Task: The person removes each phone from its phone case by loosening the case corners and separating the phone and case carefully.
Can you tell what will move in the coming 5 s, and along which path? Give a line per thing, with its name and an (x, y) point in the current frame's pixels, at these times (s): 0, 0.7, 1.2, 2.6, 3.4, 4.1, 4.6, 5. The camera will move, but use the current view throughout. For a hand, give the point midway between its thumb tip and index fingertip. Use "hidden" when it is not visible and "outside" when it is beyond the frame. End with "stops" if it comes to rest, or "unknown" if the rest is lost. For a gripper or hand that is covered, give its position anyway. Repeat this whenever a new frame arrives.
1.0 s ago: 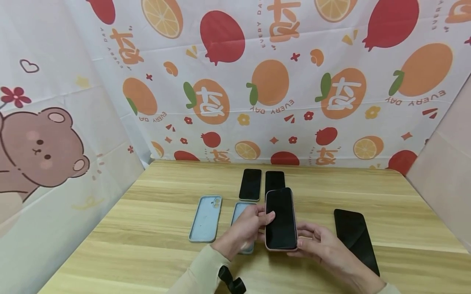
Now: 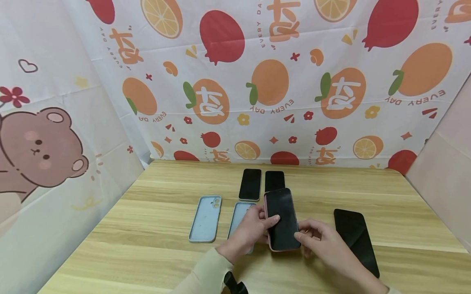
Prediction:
dark blue smartphone: (282, 219) (289, 212) (300, 194) stops
pink phone case: (280, 220) (273, 216) (279, 221) (275, 232) (276, 223) stops
left hand: (266, 214) (263, 211) (259, 211) (256, 226) (286, 225) (320, 233) (327, 233) (334, 235)
right hand: (283, 232) (291, 221) (301, 203) (302, 198) (330, 205) (353, 219) (351, 227) (345, 229)

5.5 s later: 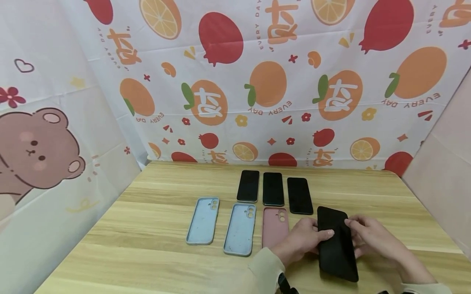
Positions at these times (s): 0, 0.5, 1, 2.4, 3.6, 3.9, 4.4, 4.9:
large black smartphone: (337, 243) (326, 248) (316, 254) (304, 248) (292, 232) (290, 230) stops
black phone case: (337, 245) (326, 249) (316, 255) (304, 250) (292, 233) (290, 231) stops
left hand: (321, 232) (311, 234) (301, 237) (287, 229) (273, 217) stops
right hand: (333, 224) (325, 219) (308, 220) (303, 213) (293, 248) (293, 247) stops

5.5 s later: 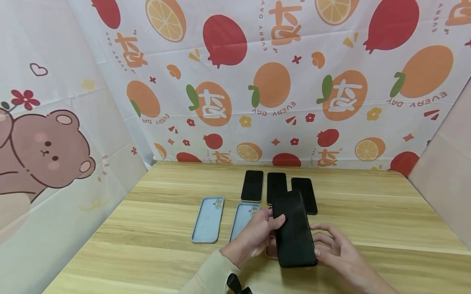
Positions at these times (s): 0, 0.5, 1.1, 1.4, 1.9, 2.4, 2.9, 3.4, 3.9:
large black smartphone: (294, 228) (294, 227) (301, 230) (307, 230) (316, 225) (331, 208) (335, 201) stops
black phone case: (294, 229) (294, 229) (300, 231) (303, 233) (306, 229) (309, 231) (315, 239) (317, 242) (317, 246)
left hand: (275, 214) (275, 216) (278, 218) (282, 223) (289, 216) (287, 210) (297, 226) (298, 236) (296, 244)
right hand: (300, 240) (302, 243) (304, 242) (310, 239) (319, 234) (335, 220) (337, 208) stops

